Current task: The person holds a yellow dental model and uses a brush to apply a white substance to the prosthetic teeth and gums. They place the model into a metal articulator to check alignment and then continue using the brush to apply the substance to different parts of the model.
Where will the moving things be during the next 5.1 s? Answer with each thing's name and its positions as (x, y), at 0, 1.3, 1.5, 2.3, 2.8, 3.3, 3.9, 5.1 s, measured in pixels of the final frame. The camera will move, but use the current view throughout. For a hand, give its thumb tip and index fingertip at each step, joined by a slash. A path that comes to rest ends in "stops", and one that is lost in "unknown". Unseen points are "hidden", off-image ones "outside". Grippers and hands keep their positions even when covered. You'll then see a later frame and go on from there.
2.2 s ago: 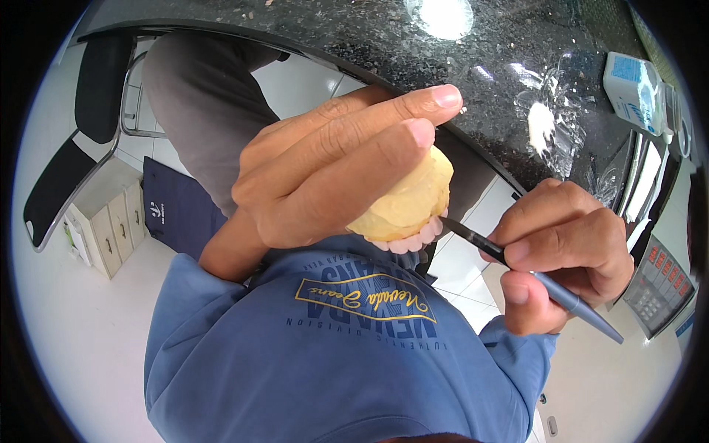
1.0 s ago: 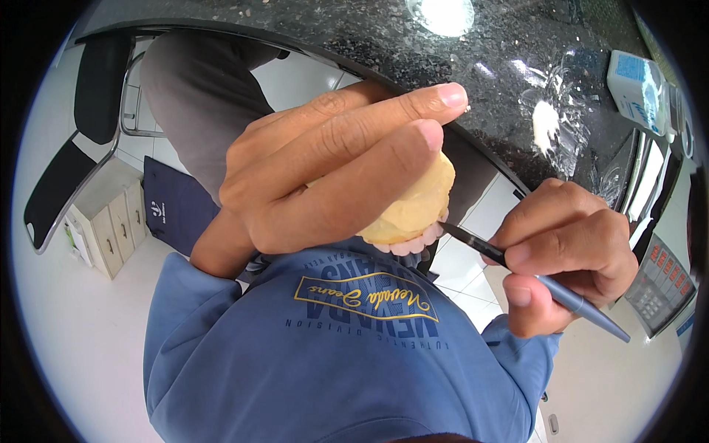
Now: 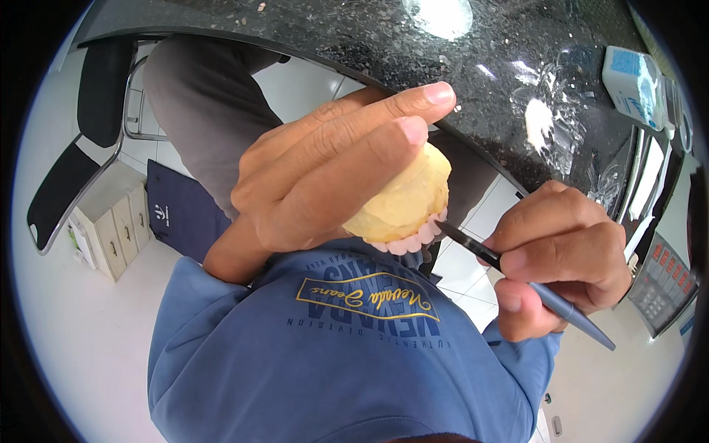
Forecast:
thin dark blue-handled brush: (528, 284) (525, 285) (527, 288) (520, 286) (523, 285) (523, 290) (517, 296) (516, 291)
left hand: (396, 188)/(421, 111) (379, 175)/(413, 106) (389, 175)/(415, 107) (382, 176)/(406, 99) (375, 178)/(403, 95) (379, 175)/(405, 93) (380, 169)/(402, 96) (387, 166)/(406, 101)
right hand: (488, 288)/(520, 262) (491, 288)/(524, 262) (490, 288)/(526, 269) (475, 290)/(515, 263) (476, 290)/(518, 265) (479, 292)/(520, 269) (477, 291)/(509, 279) (475, 286)/(515, 269)

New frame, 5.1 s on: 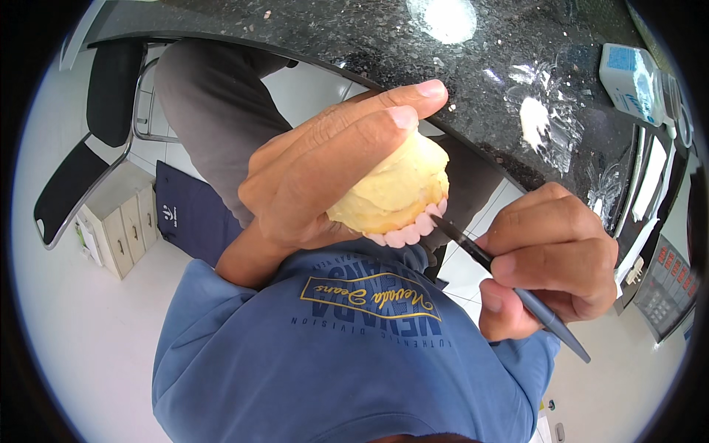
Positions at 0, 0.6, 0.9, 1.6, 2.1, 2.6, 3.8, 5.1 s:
yellow and white dental model on brass articulator: (394, 188) (385, 187) (378, 184) (380, 184) (377, 184) (374, 186) (348, 173) (356, 173)
thin dark blue-handled brush: (514, 288) (617, 254) (611, 263) (600, 254) (546, 291) (528, 285) (496, 274) (497, 276)
left hand: (387, 165)/(405, 102) (391, 171)/(395, 105) (414, 189)/(376, 111) (405, 186)/(369, 106) (422, 187)/(376, 108) (419, 188)/(372, 99) (377, 178)/(340, 76) (387, 182)/(355, 75)
right hand: (474, 284)/(512, 265) (593, 249)/(619, 195) (592, 204)/(606, 200) (572, 190)/(585, 190) (529, 277)/(555, 245) (478, 288)/(523, 252) (454, 247)/(483, 238) (453, 249)/(481, 241)

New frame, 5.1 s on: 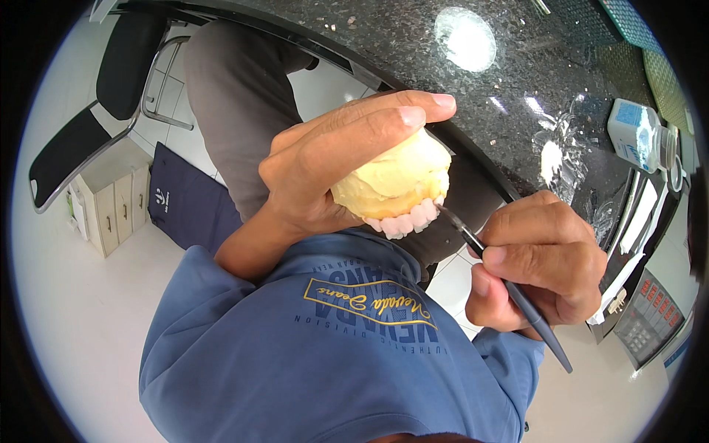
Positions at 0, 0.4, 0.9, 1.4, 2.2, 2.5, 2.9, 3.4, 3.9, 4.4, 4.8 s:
yellow and white dental model on brass articulator: (395, 182) (396, 181) (396, 182) (389, 179) (392, 179) (392, 178) (393, 178) (391, 177) (386, 175) (387, 171) (369, 155)
thin dark blue-handled brush: (510, 285) (509, 282) (509, 281) (499, 281) (496, 282) (496, 283) (497, 282) (512, 275) (491, 280) (529, 275) (513, 269)
left hand: (417, 194)/(415, 94) (415, 192)/(417, 96) (410, 188)/(414, 93) (439, 192)/(396, 101) (439, 198)/(395, 106) (439, 198)/(394, 103) (441, 195)/(401, 101) (441, 191)/(404, 98) (424, 178)/(382, 95) (420, 173)/(382, 92) (365, 162)/(377, 68)
right hand: (472, 260)/(500, 253) (470, 260)/(505, 249) (467, 260)/(504, 252) (465, 253)/(499, 249) (456, 258)/(489, 252) (456, 258)/(488, 256) (460, 258)/(490, 258) (471, 261)/(504, 255) (453, 255)/(489, 247) (476, 268)/(531, 256) (471, 262)/(531, 238)

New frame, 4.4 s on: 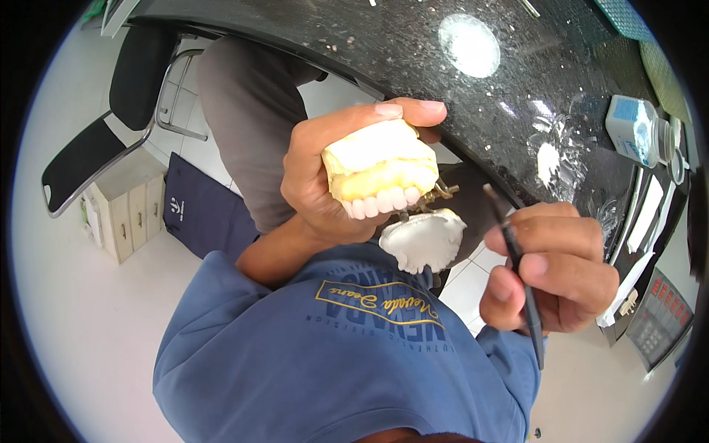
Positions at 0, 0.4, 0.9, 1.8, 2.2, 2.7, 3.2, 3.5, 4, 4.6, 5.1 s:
yellow and white dental model on brass articulator: (385, 181) (367, 166) (385, 170) (396, 183) (396, 184) (391, 185) (396, 182) stops
thin dark blue-handled brush: (523, 275) (503, 268) (498, 279) (594, 269) (594, 267) (531, 287) (498, 282) stops
left hand: (417, 181)/(378, 108) (361, 174)/(373, 85) (407, 182)/(385, 97) (400, 220)/(372, 98) (408, 218)/(372, 96) (422, 193)/(382, 107) (439, 184)/(392, 104) (429, 220)/(391, 105) unknown
right hand: (473, 269)/(522, 255) (465, 263)/(516, 237) (465, 266)/(501, 250) (567, 224)/(586, 226) (567, 225)/(587, 224) (495, 289)/(538, 273) (461, 272)/(496, 265) (463, 273)/(498, 266) (461, 271)/(492, 268) (458, 278)/(491, 266) (462, 269)/(493, 259)

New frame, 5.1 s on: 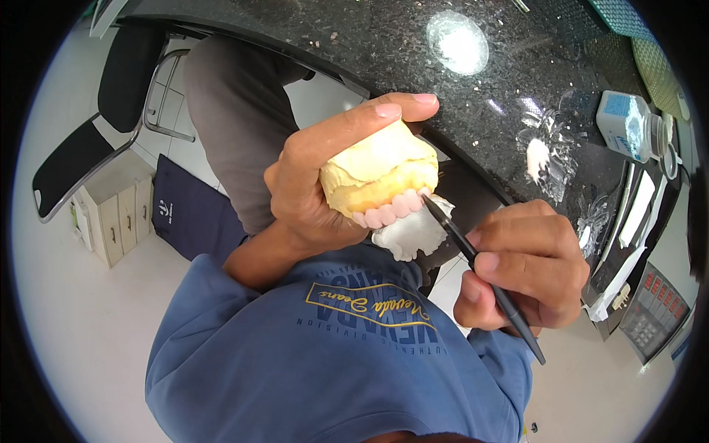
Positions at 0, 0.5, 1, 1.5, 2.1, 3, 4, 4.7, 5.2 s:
yellow and white dental model on brass articulator: (383, 182) (382, 181) (379, 178) (380, 177) (380, 179) (383, 182) (382, 182) (298, 178) (217, 137)
left hand: (430, 191)/(383, 103) (413, 212)/(384, 100) (420, 171)/(375, 98) (423, 168)/(377, 97) (417, 173)/(376, 96) (426, 191)/(386, 104) (426, 190)/(386, 102) (292, 163)/(339, 93) (222, 138)/(240, 39)
right hand: (451, 268)/(483, 258) (456, 267)/(491, 259) (446, 277)/(481, 261) (452, 285)/(485, 264) (456, 283)/(495, 269) (458, 273)/(493, 264) (469, 271)/(511, 264) unknown

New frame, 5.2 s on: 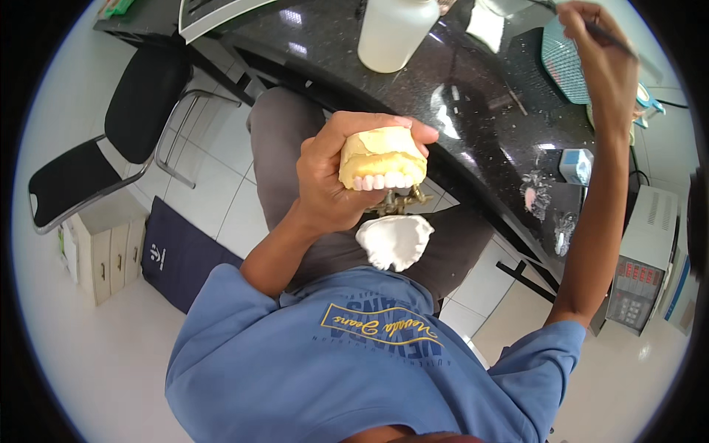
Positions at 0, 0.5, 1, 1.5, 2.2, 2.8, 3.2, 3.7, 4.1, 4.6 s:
yellow and white dental model on brass articulator: (385, 179) (392, 203) (427, 245) (467, 240) (504, 232) (526, 239) (533, 242) (533, 251) (535, 258) (537, 261)
thin dark blue-handled brush: (589, 27) (567, 86) (571, 236) (550, 298) (563, 308) (593, 281) (591, 281) (585, 287) (585, 290) (584, 307)
left hand: (401, 181)/(400, 122) (407, 211)/(405, 142) (455, 242)/(465, 202) (488, 237)/(483, 184) (489, 257)/(478, 126) (501, 291)/(515, 206) (494, 277)/(516, 221) (492, 280)/(516, 243) (501, 292)/(517, 252) (498, 275)/(527, 268)
right hand: (563, 9)/(562, 5) (531, 64)/(531, 59) (589, 256)/(549, 191) (532, 353)/(545, 260) (562, 322)/(572, 236) (577, 271)/(605, 201) (532, 287)/(600, 198) (513, 294)/(606, 214) (513, 296)/(604, 225) (544, 320)/(609, 227)

